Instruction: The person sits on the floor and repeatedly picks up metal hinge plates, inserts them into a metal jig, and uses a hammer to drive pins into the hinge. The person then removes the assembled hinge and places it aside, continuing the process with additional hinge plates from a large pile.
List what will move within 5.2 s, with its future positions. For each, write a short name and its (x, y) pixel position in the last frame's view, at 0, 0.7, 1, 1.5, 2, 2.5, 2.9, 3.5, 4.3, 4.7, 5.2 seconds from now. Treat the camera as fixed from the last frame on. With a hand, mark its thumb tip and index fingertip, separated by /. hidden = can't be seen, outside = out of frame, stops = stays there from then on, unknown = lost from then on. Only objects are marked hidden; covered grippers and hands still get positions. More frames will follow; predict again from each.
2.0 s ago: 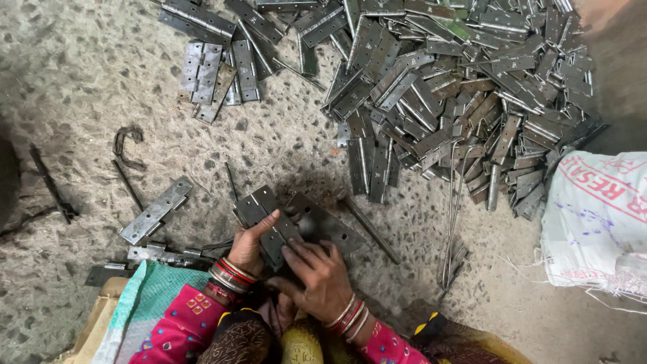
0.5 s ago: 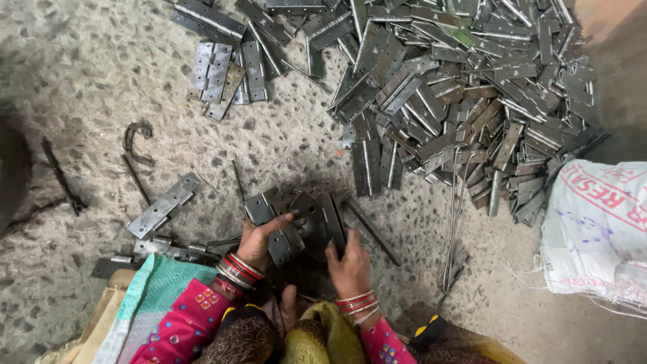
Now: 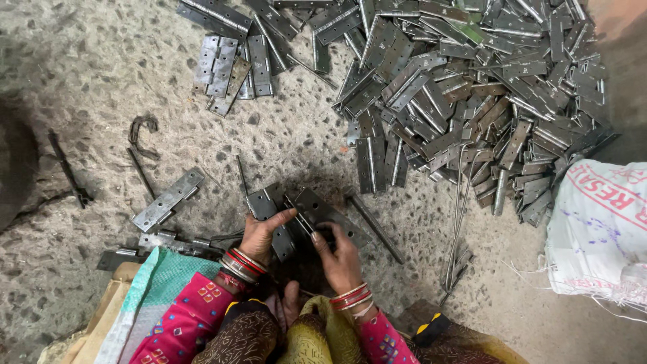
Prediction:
stack of steel hinges: (273, 222) (280, 227) (279, 227) (283, 223) (292, 212) (338, 229) (336, 232) (334, 228) (326, 234) stops
metal hammer: (373, 227) (373, 227) (373, 227) (373, 227) (368, 222) (369, 206) (410, 275) (341, 230) (361, 239) (346, 242) (350, 218)
grey steel hinge: (371, 165) (371, 165) (371, 159) (345, 179) hidden hidden hidden hidden hidden hidden hidden
left hand: (291, 215)/(287, 203) (290, 215)/(291, 205) (288, 216)/(288, 206) (282, 208)/(288, 198) (317, 226)/(311, 207) (346, 241)/(348, 210) (344, 240)/(345, 209) (343, 244)/(344, 212) stops
right hand: (317, 234)/(322, 225) (320, 213)/(328, 207) (361, 177)/(379, 170) (363, 189)/(359, 186) (382, 248)/(392, 230) (380, 234)/(396, 225) (408, 284)/(414, 263) (361, 269)/(366, 250) (383, 273)/(385, 255) (372, 284)/(370, 267) (374, 253)/(373, 244)

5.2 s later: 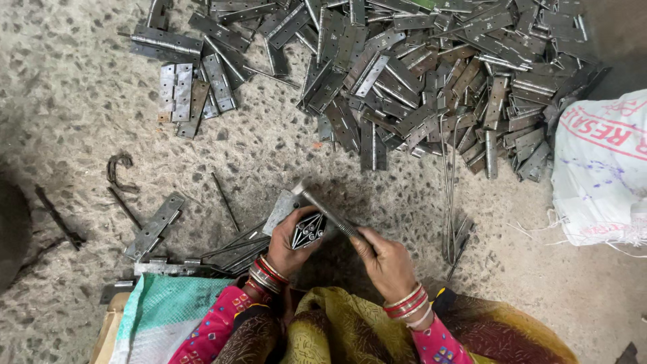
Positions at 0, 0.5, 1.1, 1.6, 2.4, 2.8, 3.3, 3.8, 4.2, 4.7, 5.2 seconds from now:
stack of steel hinges: (307, 230) (302, 219) outside hidden hidden hidden hidden hidden hidden hidden hidden
metal hammer: (327, 212) (354, 211) (353, 221) stops
long wire hook: (449, 188) (449, 188) (449, 188) (429, 177) (112, 59) (20, 26) (198, 148) (167, 27) outside (232, 91) (206, 16)
shiny steel hinge: (176, 91) (176, 91) (176, 91) (176, 91) (176, 91) (176, 91) (214, 144) (234, 167) stops
left hand: (322, 240)/(317, 210) (321, 231)/(314, 207) outside (131, 157)/(146, 140) (211, 180)/(213, 173) (208, 178)/(212, 172) (209, 181)/(212, 176) (223, 185)/(228, 181) (224, 187)/(226, 181) (232, 190)/(233, 183) (236, 190)/(237, 183)
right hand: (357, 242)/(357, 234) (376, 230)/(382, 221) (398, 202)/(406, 197) (427, 200)/(444, 204) (261, 143)/(262, 120) (164, 86)/(161, 64) (329, 191)/(319, 167) (295, 103)/(289, 71) (270, 27)/outside (345, 175)/(330, 133) (320, 104)/(313, 67)

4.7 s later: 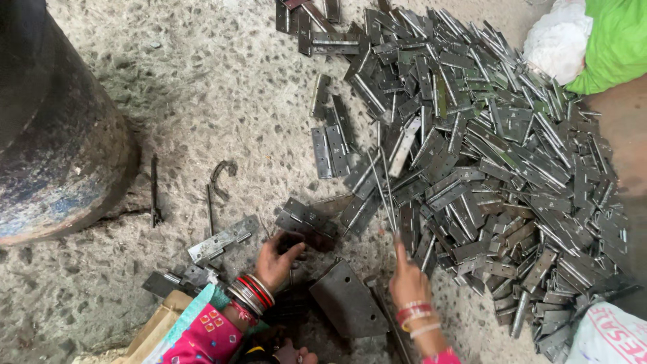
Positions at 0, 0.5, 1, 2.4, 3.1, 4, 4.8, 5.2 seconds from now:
long wire hook: (385, 190) (395, 133) (391, 174) (447, 163) (466, 98) (450, 221) (412, 212) (451, 255)
left hand: (301, 245)/(302, 238) (305, 248)/(306, 240) (306, 249)/(307, 243) (307, 254)/(307, 247) stops
right hand: (399, 274)/(403, 233) (406, 206)/(414, 175) (401, 255)/(405, 218) (431, 240)/(449, 207) (452, 154)/(465, 129) (437, 294)/(454, 268) (403, 301)/(417, 264) (426, 334)/(446, 314)

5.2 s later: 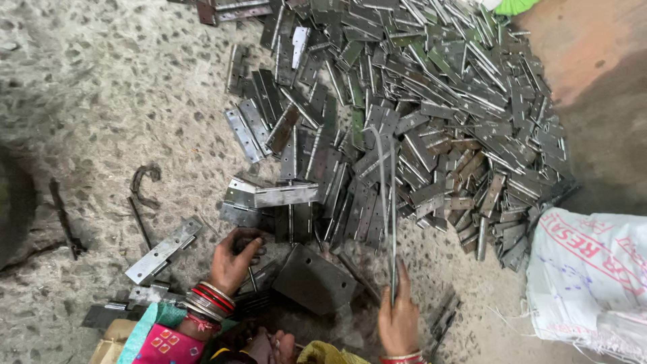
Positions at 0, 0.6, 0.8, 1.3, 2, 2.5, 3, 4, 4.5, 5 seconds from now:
long wire hook: (389, 207) (387, 246) stops
stack of steel hinges: hidden (259, 229) (256, 230) (270, 246) (253, 252) (256, 257) (249, 253) (252, 254) (248, 258) (246, 244)
folded steel hinge: hidden hidden hidden hidden hidden hidden hidden (334, 196) (359, 187) hidden
left hand: (258, 242)/(259, 236) (246, 231)/(246, 225) (242, 229)/(244, 221) (263, 237)/(270, 227) (258, 236)/(261, 233) (256, 234)/(268, 233) (254, 234)/(263, 231) (258, 246)/(256, 236) (262, 246)/(262, 235) (257, 242)/(261, 239)
right hand: (389, 285)/(403, 262) (280, 239)/(278, 217) (277, 237)/(276, 215) (293, 234)/(295, 229) (343, 193)/(349, 196) (328, 200)/(340, 203) (342, 224)/(353, 217) (329, 221)/(339, 206) (362, 210)/(361, 206) (305, 232)/(322, 215)

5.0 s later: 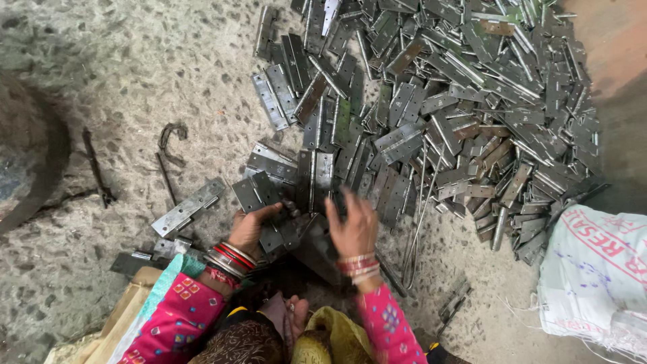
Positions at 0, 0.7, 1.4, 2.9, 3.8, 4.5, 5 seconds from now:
stack of steel hinges: (265, 209) (276, 217) (262, 216) (253, 215) (261, 211) (261, 217) (258, 216)
shiny steel hinge: (272, 165) (272, 165) (272, 165) (272, 165) (272, 165) (272, 165) (314, 186)
dark steel hinge: (314, 180) (314, 180) (314, 180) (307, 177) (280, 201) hidden hidden
left hand: (276, 208)/(280, 206) (276, 204)/(284, 197) (271, 211)/(277, 202) (265, 208)/(268, 203) (254, 199)/(269, 193) (246, 198)/(277, 195) (261, 207)/(274, 197)
right hand: (324, 202)/(342, 188) (322, 214)/(320, 213) (324, 183)/(334, 180) (297, 198)/(313, 192) (312, 197)/(309, 196) (293, 187)/(297, 166) (325, 190)/(329, 189)

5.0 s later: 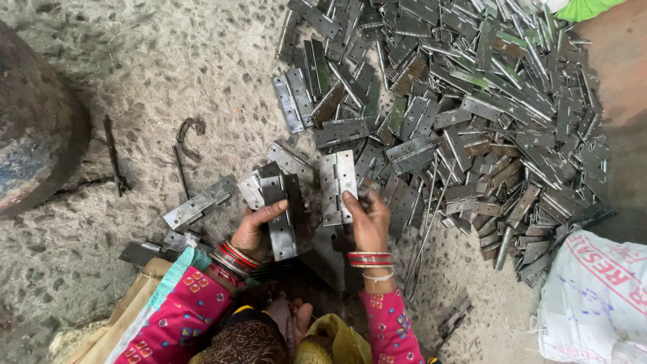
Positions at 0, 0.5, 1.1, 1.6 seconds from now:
metal hammer: (397, 281) (397, 281) (383, 260) (403, 253)
stack of steel hinges: (277, 212) (286, 212) (307, 211) (357, 257)
shiny steel hinge: (339, 187) (300, 215) hidden hidden
left hand: (281, 204)/(293, 195) (261, 194)/(284, 187) (328, 239)/(324, 212) (362, 277)/(365, 235)
right hand: (344, 193)/(347, 193) (325, 216)/(329, 225) (391, 287)/(402, 276) (401, 281)/(413, 273)

